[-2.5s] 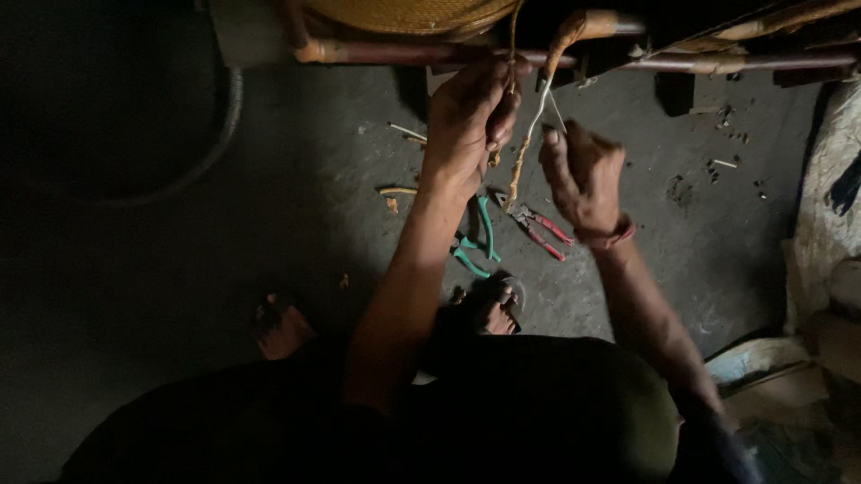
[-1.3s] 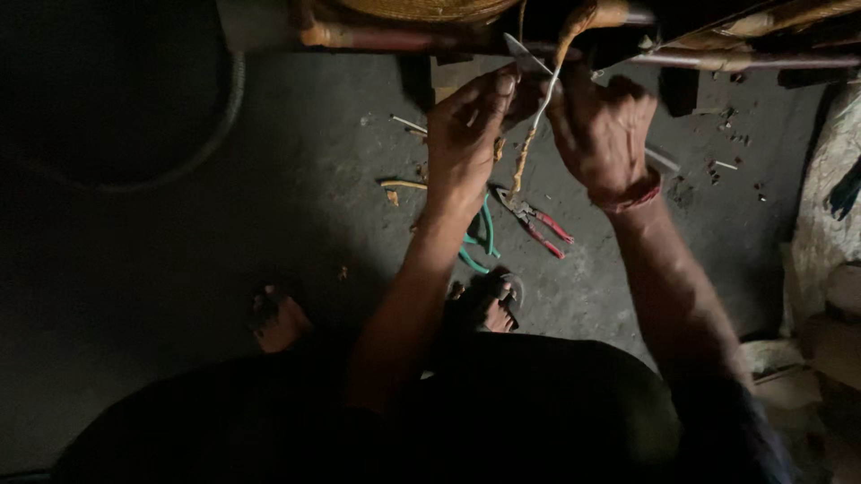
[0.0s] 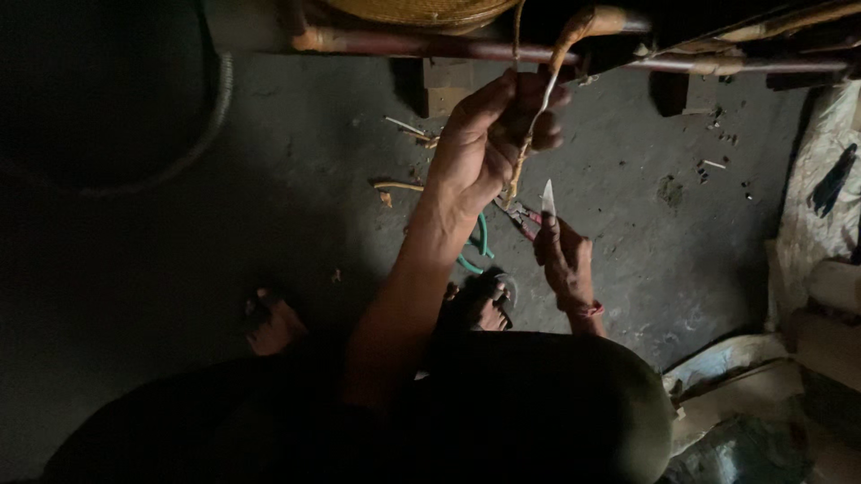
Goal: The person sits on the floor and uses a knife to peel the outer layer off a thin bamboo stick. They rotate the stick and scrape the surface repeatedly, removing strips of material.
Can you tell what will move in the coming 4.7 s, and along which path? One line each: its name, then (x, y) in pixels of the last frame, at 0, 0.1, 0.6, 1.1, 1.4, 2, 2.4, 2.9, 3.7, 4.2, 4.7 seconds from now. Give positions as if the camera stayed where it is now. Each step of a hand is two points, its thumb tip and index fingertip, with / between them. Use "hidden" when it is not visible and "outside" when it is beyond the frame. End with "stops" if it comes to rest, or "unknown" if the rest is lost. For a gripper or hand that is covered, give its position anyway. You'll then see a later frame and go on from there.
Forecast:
steel knife: (550, 218) (553, 207) (556, 192) (553, 180) (580, 108) (557, 79) (549, 181) (556, 169) (524, 240) (550, 224) (594, 158)
thin brown cane strand: (517, 40) (520, 42) (525, 35) (514, 37) (522, 36) (519, 22) (523, 34) (514, 49) stops
left hand: (502, 87)/(534, 85) (502, 91)/(534, 87) (517, 91)/(516, 86) (503, 88)/(518, 107) (510, 91)/(517, 95) (511, 81)/(526, 72) (513, 78)/(533, 88) (503, 88)/(518, 111) (540, 142)/(547, 111) (529, 133)/(547, 128) (522, 135)/(526, 108)
right hand: (551, 215)/(536, 235) (555, 206)/(541, 232) (558, 192)/(547, 218) (560, 185)/(544, 207) (581, 116)/(569, 134) (548, 87)/(564, 92) (555, 184)/(543, 213) (561, 173)/(546, 200) (503, 237)/(511, 243) (533, 240)/(534, 245) (569, 171)/(581, 170)

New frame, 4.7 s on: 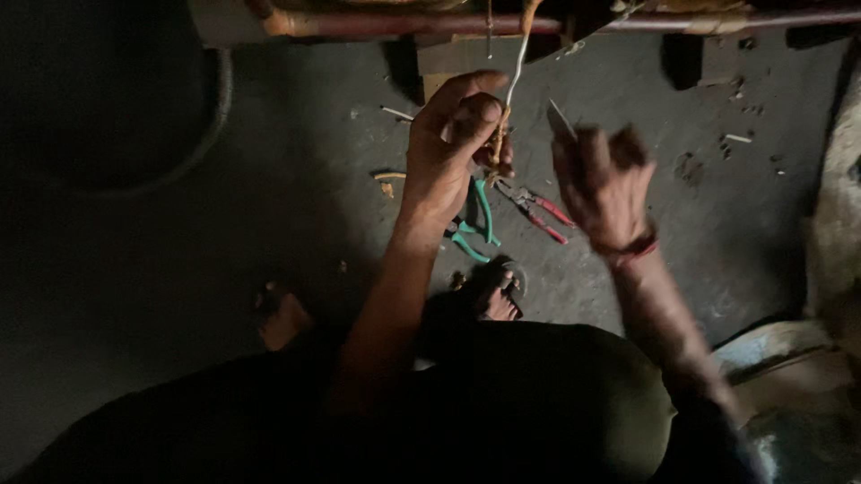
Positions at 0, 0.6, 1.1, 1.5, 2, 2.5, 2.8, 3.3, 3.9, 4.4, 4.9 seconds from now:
steel knife: (572, 133) (568, 135) (518, 232) (512, 230) (507, 254) (507, 254) (507, 254) (507, 254) (507, 254) (507, 254) (553, 190)
thin white stick with tan outer layer: (507, 106) (496, 105) (508, 109) (503, 108) (503, 109) (494, 98) (494, 107) (495, 129) (501, 137) (488, 143) (492, 115)
left hand: (496, 115)/(501, 88) (478, 102)/(508, 97) (512, 118)/(503, 107) (492, 121)/(515, 131) (508, 129)/(510, 89) (503, 112)/(505, 69) (485, 119)/(506, 125) (493, 156)/(503, 152) (480, 140)/(485, 129) (479, 145)/(502, 148) (479, 154)/(496, 140)
right hand: (562, 152)/(573, 150) (559, 151)/(572, 157) (512, 241)/(507, 231) (506, 239)/(506, 234) (509, 236)/(519, 224) (517, 164)/(524, 157) (499, 191)/(507, 185) (503, 194)/(491, 203) (513, 215)/(524, 205) (506, 250)/(516, 225) (547, 204)/(556, 202)

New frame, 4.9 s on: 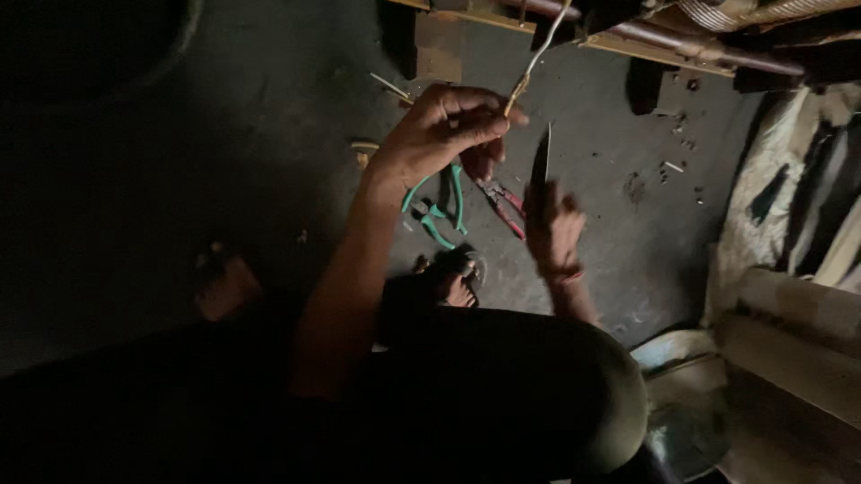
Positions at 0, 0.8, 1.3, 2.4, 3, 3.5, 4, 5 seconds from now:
steel knife: (542, 181) (535, 127) (538, 112) (541, 99) (521, 146) (569, 130) (437, 264) (469, 276)
thin white stick with tan outer layer: (521, 86) (524, 73) (526, 73) (508, 100) (513, 91) (519, 88) (514, 99) (512, 91)
left hand: (500, 124)/(519, 114) (506, 123)/(527, 71) (505, 130)/(519, 122) (491, 139)/(502, 143) (496, 139)/(504, 144) (499, 137)/(481, 140) (488, 136)/(483, 168) (509, 123)/(514, 128)
right hand: (531, 196)/(541, 195) (607, 116)/(592, 85) (552, 120)/(559, 86) (555, 130)/(569, 111) (556, 146)/(546, 121) (559, 157)/(554, 132) (466, 241)/(463, 228) (552, 43)/(524, 53)

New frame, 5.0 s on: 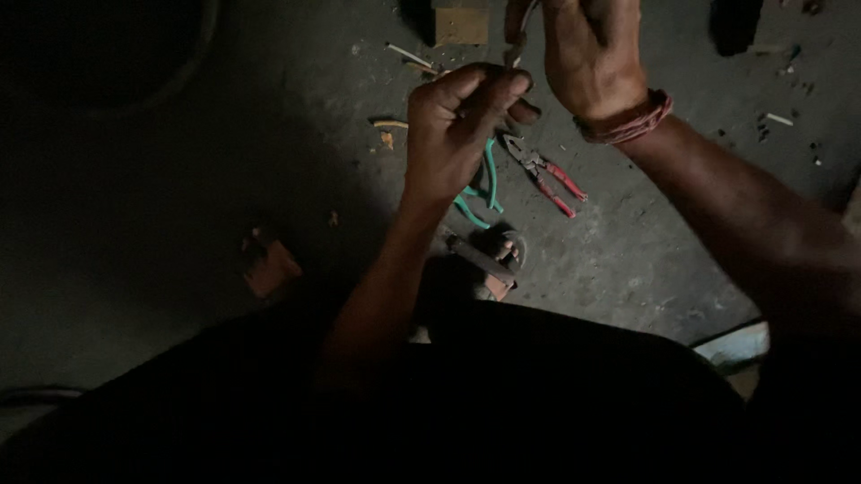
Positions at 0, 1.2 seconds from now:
thin white stick with tan outer layer: (518, 51) (512, 71)
left hand: (515, 88)/(524, 93) (506, 110)/(510, 117)
right hand: outside/(532, 6) (527, 13)/(536, 6)

